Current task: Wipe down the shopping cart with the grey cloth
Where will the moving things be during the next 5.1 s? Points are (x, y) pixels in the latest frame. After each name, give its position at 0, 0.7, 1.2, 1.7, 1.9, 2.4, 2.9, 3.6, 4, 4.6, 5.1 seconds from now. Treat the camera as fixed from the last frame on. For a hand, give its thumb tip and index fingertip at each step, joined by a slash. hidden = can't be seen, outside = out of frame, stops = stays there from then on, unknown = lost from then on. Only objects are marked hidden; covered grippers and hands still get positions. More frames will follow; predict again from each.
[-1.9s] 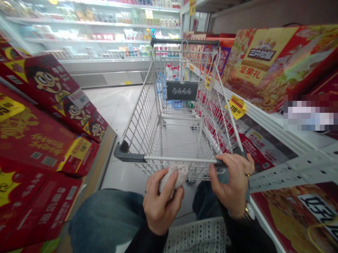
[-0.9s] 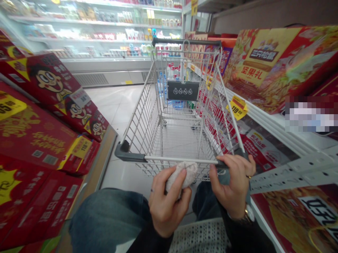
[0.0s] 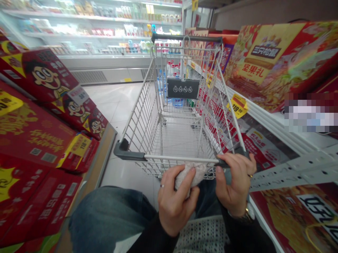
grey cloth: (191, 176) (199, 175) (201, 177) (186, 179) (184, 178) (167, 170) (170, 166) (154, 166) (148, 165) (150, 167) (146, 168)
left hand: (188, 183)/(194, 172) (194, 185)/(202, 173) (196, 186)/(204, 176) (184, 185)/(191, 177) (183, 184)/(189, 176) (169, 175)/(171, 166) (171, 170)/(174, 161) (159, 171)/(158, 161) (153, 171)/(151, 161) (152, 172)/(150, 162) (150, 171)/(146, 161)
right hand: (220, 168)/(219, 159) (222, 168)/(218, 158) (222, 169)/(218, 159) (222, 168)/(218, 159) (221, 167)/(219, 158) (222, 163)/(218, 150) (223, 156)/(220, 145) (221, 157)/(219, 147) (217, 154)/(219, 146) (214, 151)/(219, 147) (215, 151)/(219, 146)

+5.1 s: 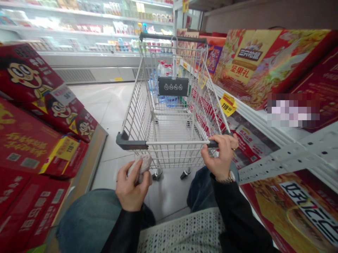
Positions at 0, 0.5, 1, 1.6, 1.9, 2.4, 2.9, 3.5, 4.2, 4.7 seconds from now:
grey cloth: (140, 167) (137, 166) (136, 167) (152, 165) (154, 167) (159, 163) (164, 165) (171, 164) (180, 163) (186, 164)
metal shopping cart: (173, 110) (173, 110) (173, 110) (173, 110) (174, 109) (174, 109) (175, 109) (178, 109) (180, 109) (180, 109)
left hand: (144, 169)/(140, 160) (142, 169)/(136, 159) (142, 169)/(136, 159) (156, 169)/(153, 158) (159, 170)/(157, 159) (163, 168)/(161, 157) (168, 169)/(168, 158) (174, 169)/(174, 157) (182, 166)/(185, 157) (186, 168)/(191, 159)
right hand: (206, 146)/(210, 142) (207, 146)/(210, 142) (207, 146)/(210, 142) (207, 146)/(210, 142) (207, 146)/(210, 142) (208, 146)/(210, 141) (208, 145)/(209, 141) (211, 147)/(210, 139) stops

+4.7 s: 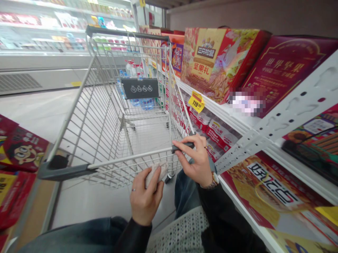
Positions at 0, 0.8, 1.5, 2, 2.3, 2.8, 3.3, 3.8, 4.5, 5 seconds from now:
grey cloth: (156, 175) (161, 174) (162, 177) (162, 175) (168, 173) (170, 170) (172, 171) (160, 175) (150, 179) (152, 177)
metal shopping cart: (134, 117) (132, 119) (127, 122) (123, 124) (122, 124) (124, 121) stops
left hand: (158, 180)/(160, 169) (163, 178)/(164, 167) (163, 183)/(165, 174) (164, 183)/(167, 174) (171, 179)/(175, 172) (174, 177)/(178, 168) (173, 178)/(175, 169) (161, 182)/(163, 174) (155, 182)/(156, 172) (154, 181)/(156, 171)
right hand: (179, 152)/(174, 144) (178, 154)/(174, 146) (180, 161)/(168, 161) (174, 162)/(169, 155) (171, 160)/(170, 153) (170, 160)/(170, 153) (169, 161)/(170, 154) (170, 161)/(171, 154) (175, 156)/(176, 149) (177, 154)/(178, 148)

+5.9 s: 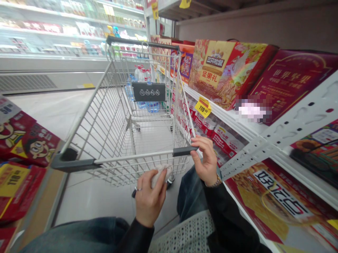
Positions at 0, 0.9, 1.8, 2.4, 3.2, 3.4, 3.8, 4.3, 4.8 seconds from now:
grey cloth: (161, 176) (154, 172) (153, 169) (155, 171) (152, 173) (145, 173) (145, 173) (146, 175) (143, 175)
metal shopping cart: (142, 120) (144, 118) (150, 117) stops
left hand: (161, 180)/(164, 170) (158, 176)/(159, 166) (159, 173)/(160, 163) (157, 175)/(159, 165) (154, 177)/(155, 167) (151, 177)/(151, 167) (150, 177)/(151, 167) (149, 179)/(151, 169) (147, 179)/(147, 169)
right hand: (193, 151)/(193, 146) (165, 157)/(160, 147) (180, 148)/(176, 144) (181, 148)/(177, 145) stops

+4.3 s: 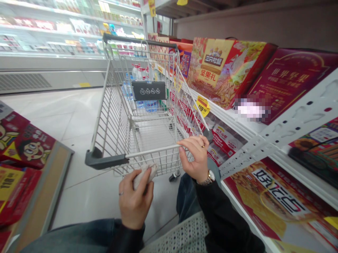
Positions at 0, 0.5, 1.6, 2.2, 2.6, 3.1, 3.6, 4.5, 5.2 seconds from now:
grey cloth: (145, 176) (142, 177) (133, 179) (132, 183) (126, 183) (118, 185) (111, 188) (108, 188) (121, 192)
left hand: (148, 180)/(149, 170) (145, 181)/(146, 171) (137, 185)/(138, 173) (136, 186)/(135, 175) (131, 187)/(130, 177) (125, 189)/(121, 177) (119, 189)/(113, 179) (109, 187)/(104, 177) (122, 193)/(116, 183)

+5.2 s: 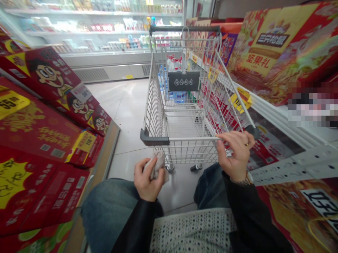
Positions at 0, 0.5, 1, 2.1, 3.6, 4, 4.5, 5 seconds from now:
grey cloth: (157, 164) (154, 160) (161, 157) (171, 159) (181, 160) (183, 159) (185, 161) (186, 161)
left hand: (157, 166)/(154, 157) (158, 163)/(157, 154) (163, 163)/(163, 153) (173, 163)/(175, 154) (182, 164)/(186, 156) (184, 163)/(189, 155) (186, 164)/(190, 156) (188, 163)/(192, 155)

